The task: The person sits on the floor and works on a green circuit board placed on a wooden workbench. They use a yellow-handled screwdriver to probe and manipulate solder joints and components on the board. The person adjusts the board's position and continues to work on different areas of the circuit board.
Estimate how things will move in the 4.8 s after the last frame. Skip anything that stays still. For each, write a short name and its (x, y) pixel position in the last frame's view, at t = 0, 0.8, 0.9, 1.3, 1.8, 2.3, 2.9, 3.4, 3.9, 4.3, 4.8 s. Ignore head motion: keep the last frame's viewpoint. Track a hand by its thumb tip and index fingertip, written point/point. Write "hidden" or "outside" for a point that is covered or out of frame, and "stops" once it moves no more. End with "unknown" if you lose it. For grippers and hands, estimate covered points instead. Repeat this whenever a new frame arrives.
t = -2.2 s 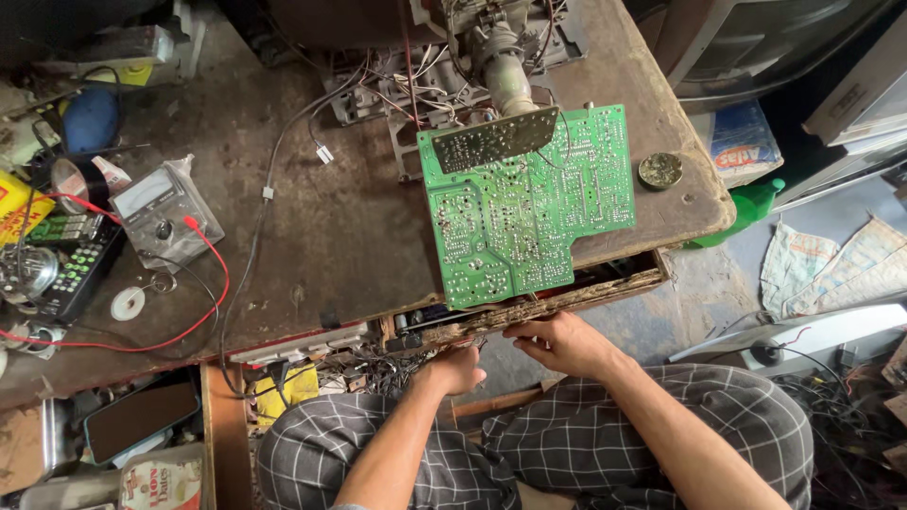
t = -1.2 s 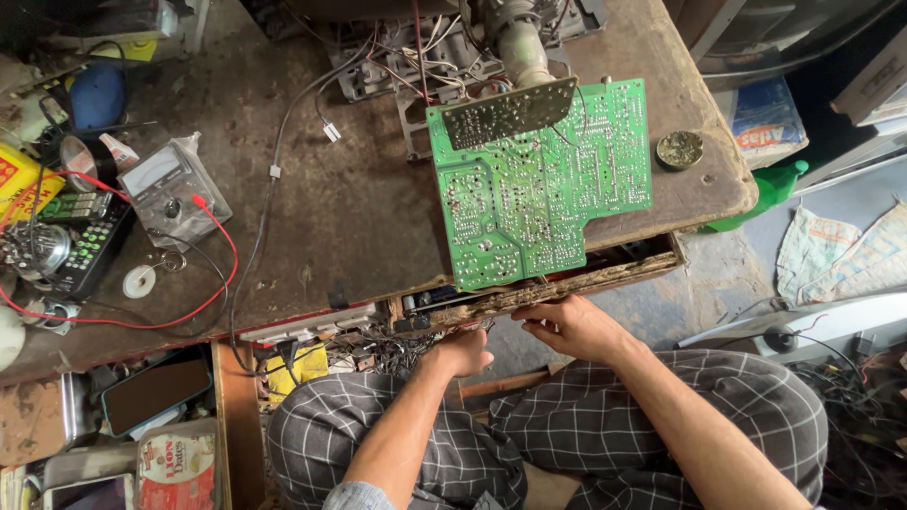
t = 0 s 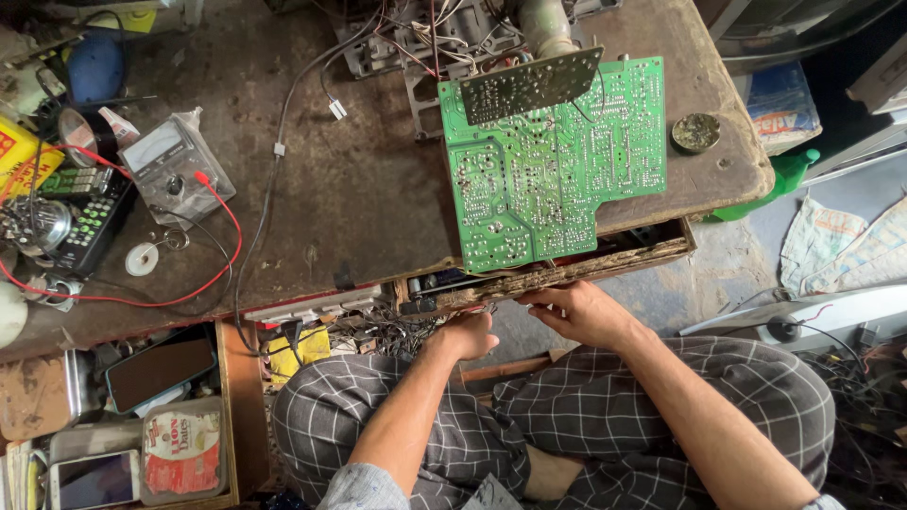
yellow-handled soldering iron: hidden hidden hidden hidden hidden hidden hidden hidden (685, 315) (871, 109) (768, 159)
left hand: (496, 342)/(481, 336) (498, 341)/(483, 332) (506, 338)/(496, 326) (515, 337)/(502, 313) (507, 342)/(501, 312) (489, 351)/(479, 343) (493, 346)/(481, 338) (480, 337)/(486, 323) (494, 333)/(490, 316) stops
right hand: (533, 313)/(524, 302) (544, 324)/(525, 308) (553, 351)/(534, 333) (553, 301)/(570, 281) (533, 256)/(525, 257) (515, 286)/(511, 286) (496, 270)/(471, 264) (528, 275)/(518, 278) (656, 327)/(634, 324) (856, 183)/(894, 139) (788, 193)/(802, 159)

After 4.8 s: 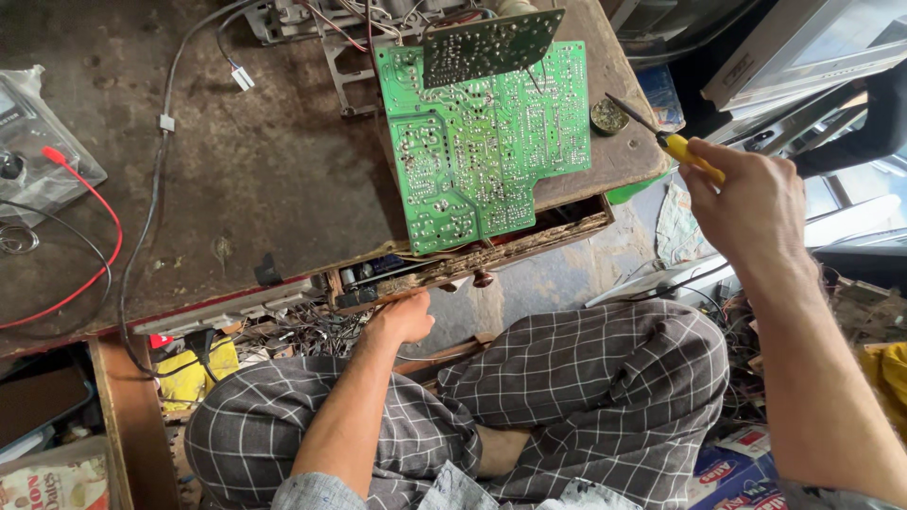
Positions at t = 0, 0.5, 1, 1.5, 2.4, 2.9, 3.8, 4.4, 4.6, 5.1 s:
yellow-handled soldering iron: (667, 140) (664, 143) (667, 143) (683, 154) (577, 265) (586, 265) (472, 253) (457, 250) (458, 251) (520, 282)
left hand: (432, 319)/(424, 302) (432, 321)/(422, 301) (432, 320)/(422, 298) (434, 322)/(423, 310) (396, 193)/(399, 182) (561, 352)/(559, 311) (500, 325)/(506, 306) (491, 317)/(496, 298) (484, 317)/(489, 297) (514, 368)/(512, 340)
right hand: (685, 169)/(693, 140) (683, 171)/(689, 147) (684, 174)/(693, 149) (705, 184)/(719, 158) (590, 308)/(598, 277) (592, 296)/(571, 287) outside outside outside outside

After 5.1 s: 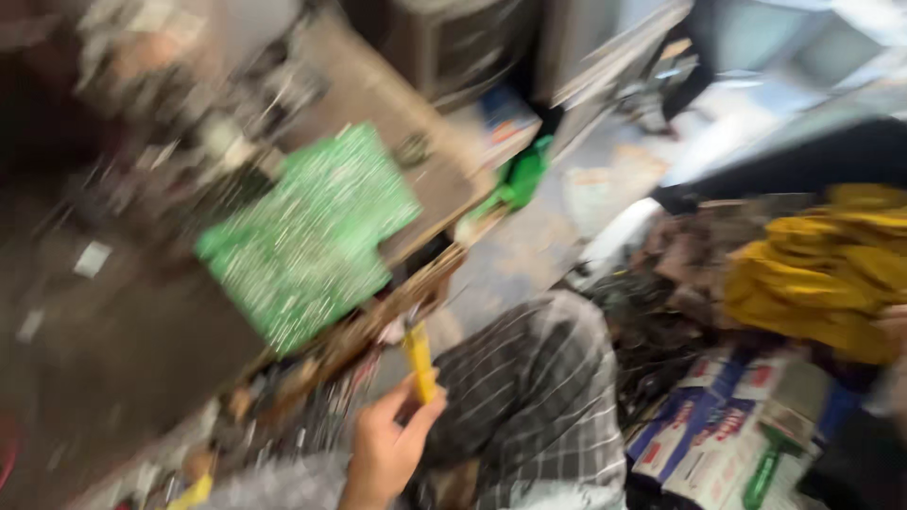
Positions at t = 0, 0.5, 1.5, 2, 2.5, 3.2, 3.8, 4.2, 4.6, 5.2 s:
green circuit board: (312, 237) (312, 237) (293, 242) (292, 243) (295, 240) (291, 242) stops
yellow-handled soldering iron: (412, 329) (449, 287) (423, 211) (441, 318) (406, 332) (397, 331) (419, 320) (399, 327) stops
left hand: (433, 407)/(425, 382) (436, 392)/(424, 373) (283, 319)/(288, 300) (274, 322)/(280, 299) (274, 320)/(283, 295) (276, 319)/(284, 291) (277, 317)/(286, 290) stops
right hand: (848, 290)/(853, 255) (446, 342)/(430, 342) (425, 251)/(412, 259) (457, 351)/(456, 321) (433, 355)/(428, 323) (430, 355)/(421, 325) (449, 342)/(448, 319) (432, 350)/(429, 320) (429, 349)/(422, 322) (429, 350)/(418, 319)

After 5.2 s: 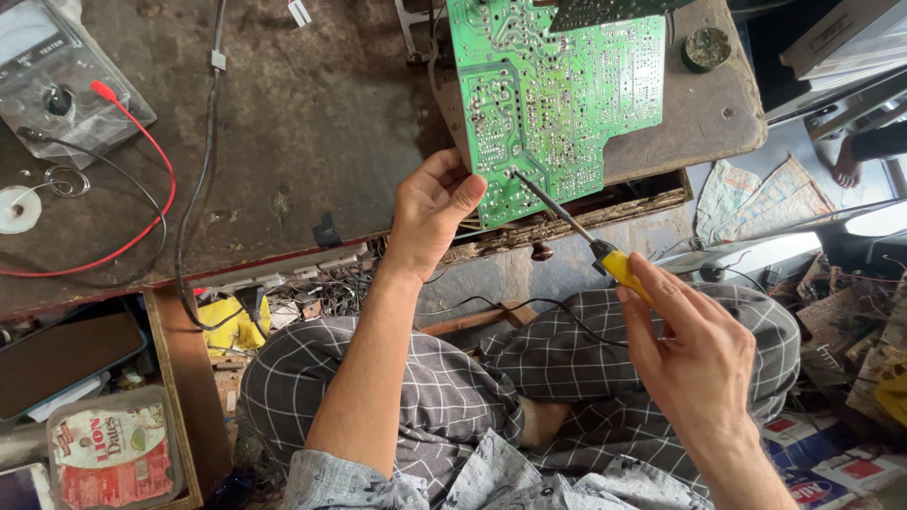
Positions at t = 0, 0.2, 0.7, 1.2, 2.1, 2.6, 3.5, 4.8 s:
yellow-handled soldering iron: (601, 249) (602, 242) (604, 234) (606, 237) (604, 237) (600, 244) (580, 254) (580, 257)
right hand: (626, 295)/(635, 256) (625, 292)/(627, 251) (635, 280)/(637, 245) (632, 282)/(635, 245) (631, 282)/(630, 249) (631, 284)/(633, 250) (616, 275)/(593, 266) (613, 283)/(600, 265)

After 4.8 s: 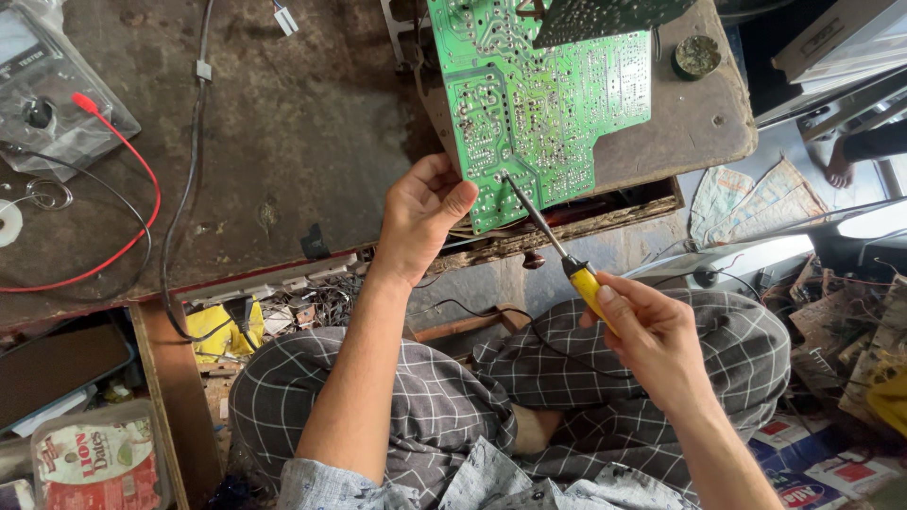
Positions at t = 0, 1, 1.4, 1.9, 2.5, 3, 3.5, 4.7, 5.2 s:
yellow-handled soldering iron: (571, 265) (574, 261) (583, 261) (590, 253) (602, 236) stops
right hand: (604, 292)/(592, 273) (604, 293)/(596, 269) (610, 298)/(616, 265) (615, 293)/(616, 259) (629, 269)/(632, 239) stops

